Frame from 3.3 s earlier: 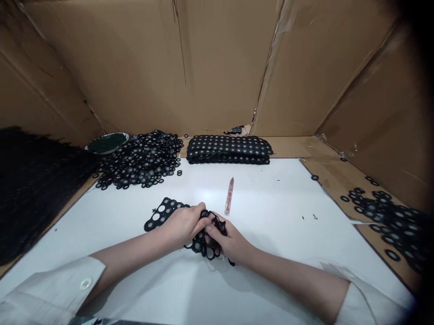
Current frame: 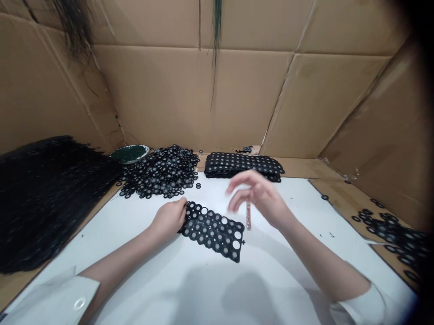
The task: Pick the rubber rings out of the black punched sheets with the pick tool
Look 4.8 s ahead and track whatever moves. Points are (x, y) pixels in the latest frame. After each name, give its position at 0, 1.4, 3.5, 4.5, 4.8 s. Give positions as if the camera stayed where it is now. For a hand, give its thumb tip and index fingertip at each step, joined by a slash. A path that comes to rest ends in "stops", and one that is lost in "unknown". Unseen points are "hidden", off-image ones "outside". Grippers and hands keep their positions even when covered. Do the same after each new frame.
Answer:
black punched rubber sheet: (209, 230) (190, 234) (195, 226) (194, 226) (189, 231)
left hand: (183, 207)/(186, 211) (195, 209)/(193, 224) (195, 230)/(199, 223) (191, 226)/(194, 223) (193, 215)/(189, 230)
right hand: (243, 189)/(227, 185) (206, 208)/(205, 211) (220, 191)/(216, 196) (221, 185)/(218, 190) (189, 203)/(188, 214)

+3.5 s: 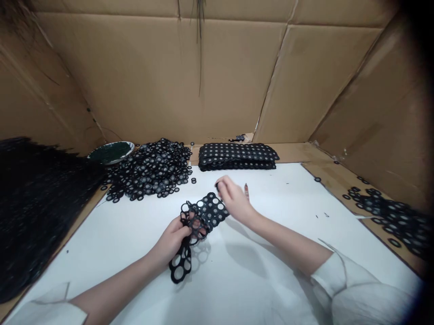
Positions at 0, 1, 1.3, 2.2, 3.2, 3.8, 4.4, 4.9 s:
black punched rubber sheet: (195, 226) (195, 225) (190, 231) (189, 229) (180, 246) (182, 240) (183, 239) (187, 233)
left hand: (195, 229)/(199, 221) (191, 227)/(194, 222) (192, 214)/(189, 230) (188, 216)/(184, 236) (183, 239)/(192, 233) (188, 229)/(187, 225) (189, 215)/(187, 231) (187, 217)/(188, 229)
right hand: (218, 186)/(214, 191) (219, 179)/(215, 184) (186, 202)/(187, 214) (214, 170)/(212, 182) (182, 216)/(187, 220) (189, 206)/(192, 218) (182, 220)/(184, 215) (211, 182)/(209, 187)

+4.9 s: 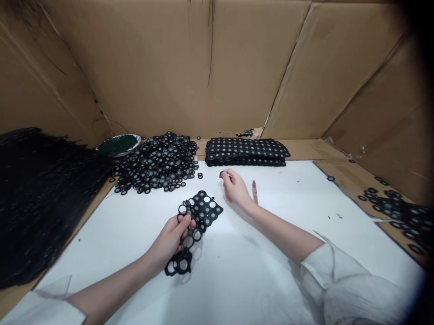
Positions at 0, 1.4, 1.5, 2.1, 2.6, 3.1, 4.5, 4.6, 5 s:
black punched rubber sheet: (193, 227) (188, 229) (188, 230) (186, 234) (187, 234) (186, 235) (185, 232) stops
left hand: (193, 211)/(194, 223) (191, 214)/(190, 211) (193, 212)/(191, 210) (195, 219)/(188, 210) (196, 216)/(188, 211) (196, 217)/(187, 211) (190, 216)/(185, 209) (190, 218)/(185, 209) (185, 223)/(180, 212)
right hand: (218, 177)/(215, 182) (210, 176)/(206, 184) (205, 183)/(201, 190) (184, 221)/(183, 206) (191, 206)/(186, 213) (187, 212)/(186, 214) (165, 147)/(172, 149) (170, 148)/(172, 151) (174, 167)/(180, 176)

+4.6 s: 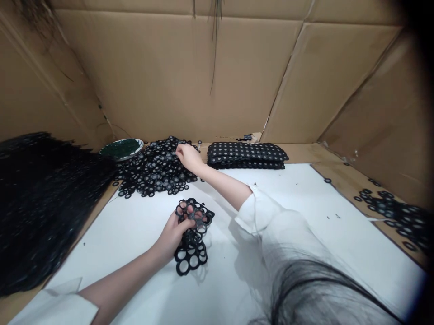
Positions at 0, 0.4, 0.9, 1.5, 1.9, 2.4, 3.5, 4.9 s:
left hand: (197, 219)/(191, 211) (191, 225)/(186, 214) (198, 224)/(194, 214) (201, 222)/(194, 211) (200, 222)/(194, 211) (198, 221)/(194, 210) (187, 206)/(192, 212) (196, 215)/(196, 215)
right hand: (174, 152)/(176, 155) (181, 170)/(186, 179) (196, 207)/(194, 216) (197, 206)/(195, 211) (204, 193)/(204, 201) (203, 190)/(203, 197) (183, 156)/(188, 165) (191, 230)/(199, 213)

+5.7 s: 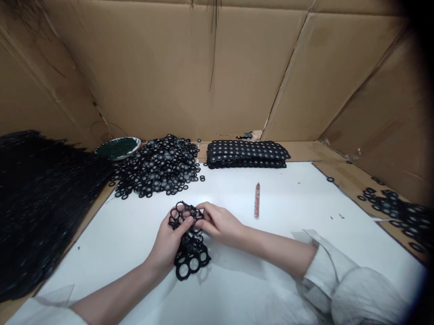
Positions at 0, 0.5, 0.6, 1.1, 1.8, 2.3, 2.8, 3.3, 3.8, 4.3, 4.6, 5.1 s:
left hand: (193, 216)/(188, 211) (197, 218)/(193, 212) (198, 220)/(194, 213) (201, 222)/(197, 216) (195, 228)/(196, 217) (191, 222)/(191, 206) (194, 224)/(194, 210) (194, 226)/(194, 214) (193, 223)/(191, 208) (193, 224)/(194, 210) (193, 226)/(194, 214) (188, 215)/(188, 208)
right hand: (197, 221)/(195, 212) (204, 215)/(199, 213) (201, 214)/(199, 215) (199, 212)/(195, 215) (221, 155)/(216, 162) (191, 171)/(191, 166) (191, 206)/(197, 213) (194, 202)/(196, 210) (200, 187)/(203, 197) (192, 204)/(197, 211) (190, 207)/(192, 211) (212, 180)/(211, 190)

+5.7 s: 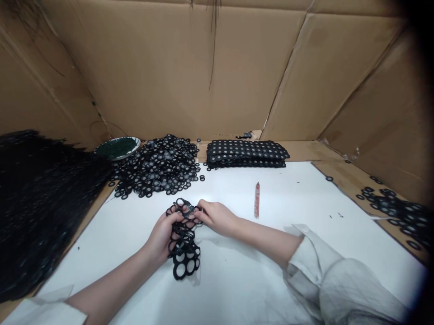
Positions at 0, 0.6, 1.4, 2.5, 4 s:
black punched rubber sheet: (184, 236) (185, 235) (188, 234) (188, 232) (192, 243)
left hand: (187, 217)/(187, 208) (186, 217)/(183, 207) (187, 220)/(187, 209) (186, 222)/(188, 208) (198, 220)/(203, 216)
right hand: (194, 214)/(198, 214) (200, 192)/(199, 202) (210, 176)/(210, 170) (199, 183)/(196, 184) (200, 203)/(188, 205)

